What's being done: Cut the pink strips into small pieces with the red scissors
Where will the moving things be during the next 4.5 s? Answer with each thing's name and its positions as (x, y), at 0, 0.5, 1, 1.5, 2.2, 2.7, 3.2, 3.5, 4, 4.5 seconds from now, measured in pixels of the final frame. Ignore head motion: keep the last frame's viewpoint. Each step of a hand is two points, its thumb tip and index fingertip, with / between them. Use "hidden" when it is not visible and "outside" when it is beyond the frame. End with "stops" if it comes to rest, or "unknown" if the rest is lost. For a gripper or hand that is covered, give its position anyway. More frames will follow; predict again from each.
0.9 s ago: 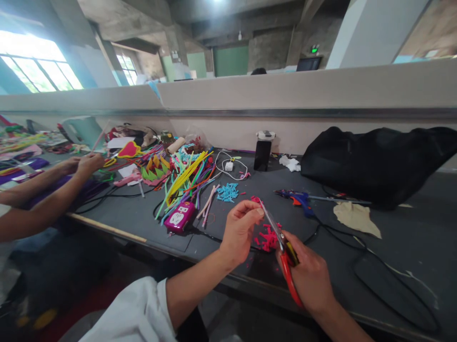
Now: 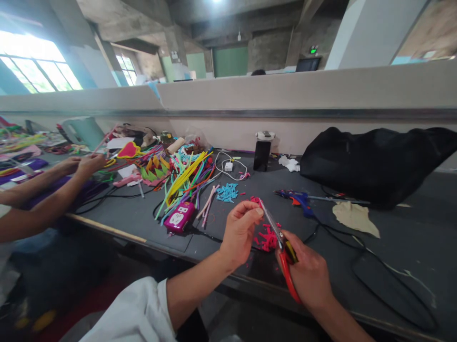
red-handled scissors: (282, 248) (308, 243) (311, 239) (312, 238) (287, 258) (288, 256) (288, 256) (304, 253) (309, 251) (299, 249)
short pink strip: (261, 208) (284, 235) (288, 243) (289, 243) (265, 211) (264, 210) (264, 211) (257, 205) hidden hidden
left hand: (263, 211)/(260, 212) (280, 240)/(283, 239) (285, 243)/(286, 247) (284, 244)/(285, 247) (266, 216)/(265, 216) (267, 216)/(265, 216) (267, 216)/(264, 216) (255, 210)/(257, 208) (263, 224)/(267, 224) (266, 216)/(267, 219)
right hand: (283, 248)/(278, 233) (291, 238)/(294, 220) (295, 235)/(295, 220) (293, 235)/(295, 219) (283, 253)/(279, 237) (284, 253)/(280, 238) (285, 252)/(279, 240) (294, 246)/(291, 236) (298, 245)/(296, 234) (289, 244)/(288, 234)

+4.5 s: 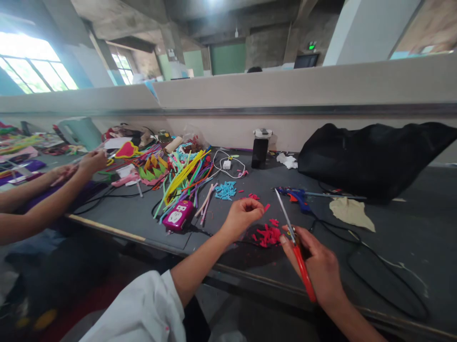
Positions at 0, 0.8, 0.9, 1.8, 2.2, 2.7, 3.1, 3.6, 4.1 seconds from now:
red-handled scissors: (295, 244) (302, 238) (301, 237) (280, 248) (281, 249) (280, 250) (280, 251) (277, 249) (276, 248)
short pink strip: (266, 208) (282, 239) (281, 238) (258, 204) stops
left hand: (263, 213)/(264, 216) (282, 244)/(282, 245) (281, 240)/(279, 241) (260, 208)/(257, 208) stops
right hand: (286, 240)/(285, 230) (288, 234)/(291, 220) (287, 234)/(291, 220) (273, 243)/(274, 231) (273, 244)/(273, 231) stops

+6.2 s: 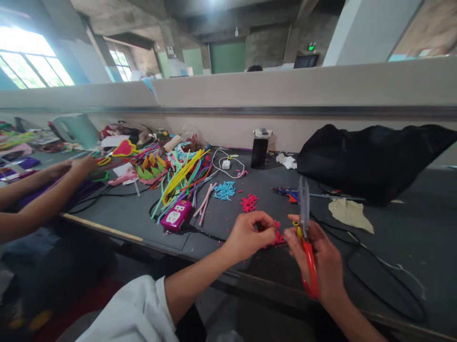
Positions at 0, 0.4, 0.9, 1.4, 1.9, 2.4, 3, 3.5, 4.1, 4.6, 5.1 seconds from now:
red-handled scissors: (306, 238) (278, 249) (279, 249) (278, 248) (311, 239) (313, 237) (305, 238) (277, 252) (276, 253) (275, 251) (279, 247)
short pink strip: (277, 231) (256, 206) (257, 205) (256, 205) (281, 233) (283, 237) (276, 226) (255, 206) stops
left hand: (276, 231)/(276, 233) (258, 210)/(256, 210) (259, 209)/(256, 210) (259, 210)/(256, 211) (278, 238)/(278, 237) (281, 239)/(280, 238) (275, 229)/(274, 230) (258, 209)/(256, 212) stops
right hand: (289, 233)/(290, 220) (272, 244)/(272, 230) (273, 243)/(272, 231) (276, 245)/(272, 232) (288, 234)/(290, 217) (294, 233)/(294, 222) (288, 233)/(288, 220) (269, 247)/(270, 232) (269, 249)/(269, 234) (271, 249)/(269, 233) (274, 244)/(272, 232)

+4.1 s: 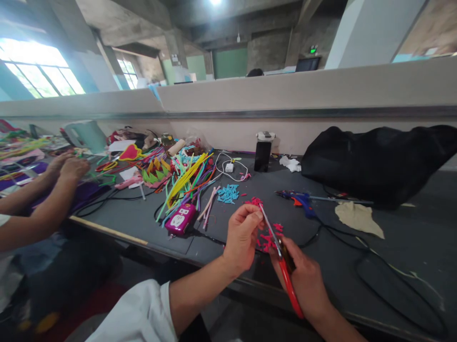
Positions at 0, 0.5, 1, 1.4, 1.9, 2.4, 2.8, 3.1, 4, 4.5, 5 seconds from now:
red-handled scissors: (281, 257) (281, 256) (284, 252) (318, 244) (319, 243) (318, 244) (286, 257) (285, 257) (283, 254) (313, 244) (306, 241)
short pink strip: (261, 209) (260, 209) (260, 211) (286, 237) (288, 242) (288, 240) (265, 212) (263, 212) (264, 211) (251, 208) hidden
left hand: (263, 213)/(261, 216) (262, 213)/(260, 215) (262, 213)/(259, 216) (285, 238)/(283, 239) (288, 247)/(287, 247) (285, 241)/(285, 245) (268, 217)/(265, 219) (266, 216)/(264, 217) (266, 216)/(264, 216) (253, 210)/(254, 211) (271, 232)/(274, 234)
right hand: (275, 253)/(274, 238) (276, 253)/(274, 237) (279, 249)/(277, 237) (296, 239)/(297, 222) (294, 239)/(296, 223) (296, 237)/(296, 223) (278, 250)/(278, 236) (279, 253)/(277, 236) (278, 250)/(276, 241) (298, 236)/(296, 229) unknown

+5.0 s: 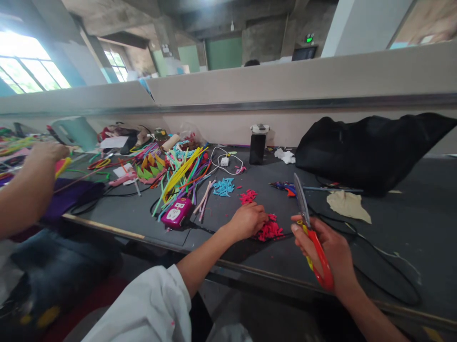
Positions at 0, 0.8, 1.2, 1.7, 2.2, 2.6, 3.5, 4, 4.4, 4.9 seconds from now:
red-handled scissors: (296, 228) (288, 226) (282, 231) (281, 234) (282, 235) (283, 236) (290, 241) (301, 228) (298, 228) (274, 239)
short pink strip: hidden (266, 214) (260, 202) (256, 196) (254, 197) (255, 197) (273, 231) (279, 229) (277, 228) (250, 198)
left hand: (265, 222)/(268, 224) (265, 209)/(263, 208) (260, 202)/(259, 201) (257, 199)/(255, 199) (258, 200)/(256, 203) (258, 200)/(257, 202) (274, 237)/(276, 234) (277, 228)/(279, 230) (273, 227)/(273, 228) (253, 200)/(251, 201)

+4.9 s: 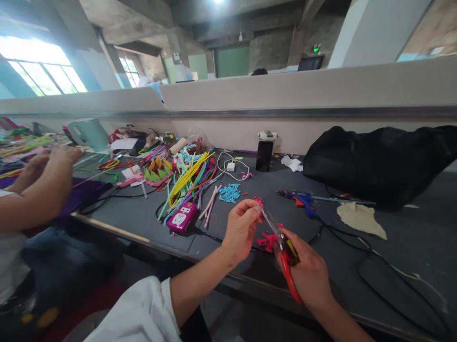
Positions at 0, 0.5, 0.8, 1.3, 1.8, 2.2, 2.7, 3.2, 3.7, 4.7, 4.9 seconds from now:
red-handled scissors: (283, 250) (285, 249) (285, 249) (312, 243) (316, 245) (308, 244) (306, 242) (284, 248) (285, 247) stops
short pink strip: (261, 206) (262, 205) (262, 205) (280, 227) (289, 243) (288, 245) (280, 226) (263, 207) (262, 206) stops
left hand: (263, 208)/(261, 210) (265, 210)/(262, 210) (265, 210)/(262, 209) (280, 229)/(278, 228) (287, 245)/(287, 244) (287, 243)/(287, 246) (280, 228)/(279, 229) (264, 209)/(260, 210) (264, 210)/(262, 210) (263, 209)/(258, 212) (262, 210)/(258, 212)
right hand: (280, 247)/(278, 230) (286, 249)/(280, 232) (287, 248)/(280, 232) (294, 238)/(297, 222) (296, 239)/(296, 222) (295, 238)/(295, 221) (292, 237)/(293, 222) (281, 246)/(280, 230) (283, 248)/(281, 232) (292, 247)/(285, 228) (296, 248)/(287, 228)

